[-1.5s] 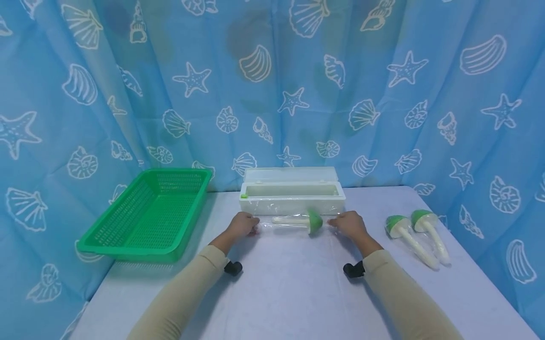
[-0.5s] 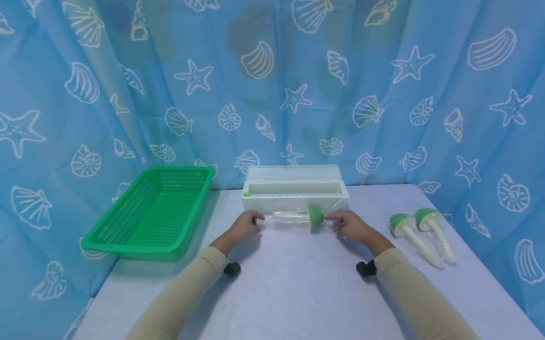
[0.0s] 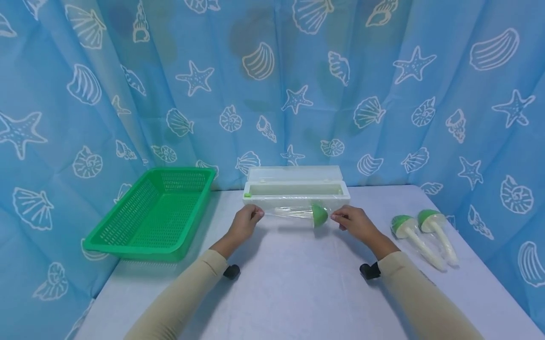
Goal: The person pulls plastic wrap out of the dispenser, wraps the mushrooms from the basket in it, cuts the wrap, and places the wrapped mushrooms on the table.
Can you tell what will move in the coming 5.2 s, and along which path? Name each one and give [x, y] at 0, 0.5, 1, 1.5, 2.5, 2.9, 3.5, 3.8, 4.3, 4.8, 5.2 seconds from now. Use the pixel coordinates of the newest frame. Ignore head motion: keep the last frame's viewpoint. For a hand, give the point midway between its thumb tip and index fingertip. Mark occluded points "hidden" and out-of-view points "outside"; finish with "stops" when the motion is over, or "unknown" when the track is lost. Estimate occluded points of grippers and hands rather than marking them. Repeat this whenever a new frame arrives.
green-capped toy mushroom: [307, 214] [305, 220] [305, 222] [281, 218] stops
clear plastic wrap sheet: [293, 211] [294, 215] [295, 219] [285, 221] [267, 214] stops
left hand: [268, 212] [268, 218] [269, 220] [266, 215] [253, 194] [260, 194] stops
right hand: [333, 215] [334, 219] [331, 218] [330, 215] [291, 190] [261, 193] [253, 196] [254, 195] [256, 196] [275, 195] [321, 194]

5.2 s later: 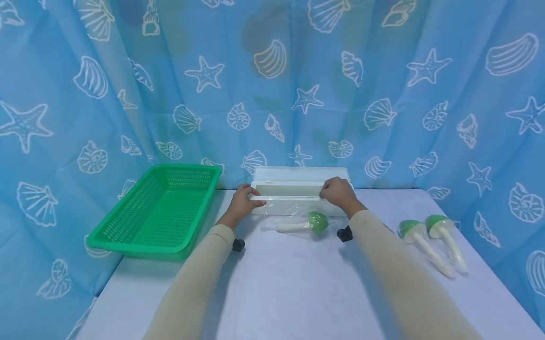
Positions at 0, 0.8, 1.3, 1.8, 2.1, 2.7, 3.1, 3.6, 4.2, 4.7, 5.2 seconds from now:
green-capped toy mushroom: [305, 225] [305, 225] [305, 225] [305, 225] [305, 225] [309, 226] [310, 225] [313, 225] [307, 227] [311, 223] [318, 218]
clear plastic wrap sheet: [295, 215] [295, 215] [295, 215] [302, 218] [301, 218] [308, 227] [312, 227] [319, 229] [315, 231] [319, 231] [330, 233]
left hand: [266, 198] [267, 198] [269, 200] [274, 203] [276, 205] [294, 241] [298, 219] [300, 231] [303, 237] [304, 233] [311, 226]
right hand: [328, 196] [343, 199] [339, 195] [321, 205] [322, 208] [321, 211] [324, 208] [328, 213] [318, 212] [340, 206] [326, 194]

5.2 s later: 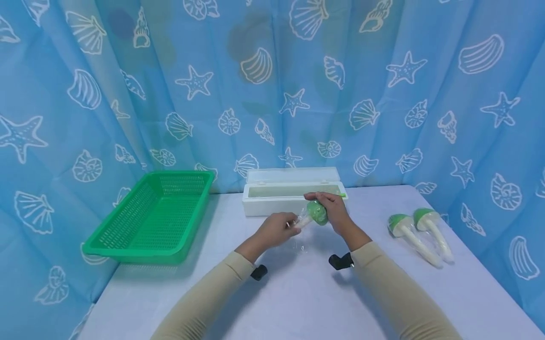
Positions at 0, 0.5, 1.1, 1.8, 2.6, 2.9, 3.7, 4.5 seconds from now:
green-capped toy mushroom: [309, 216] [304, 217] [306, 211] [307, 212] [306, 218] [301, 218] stops
left hand: [303, 224] [302, 224] [295, 211] [290, 223] [300, 231] [303, 228] [289, 220] [291, 223]
right hand: [315, 192] [306, 194] [314, 190] [317, 190] [310, 194] [306, 191] [305, 195] [304, 198]

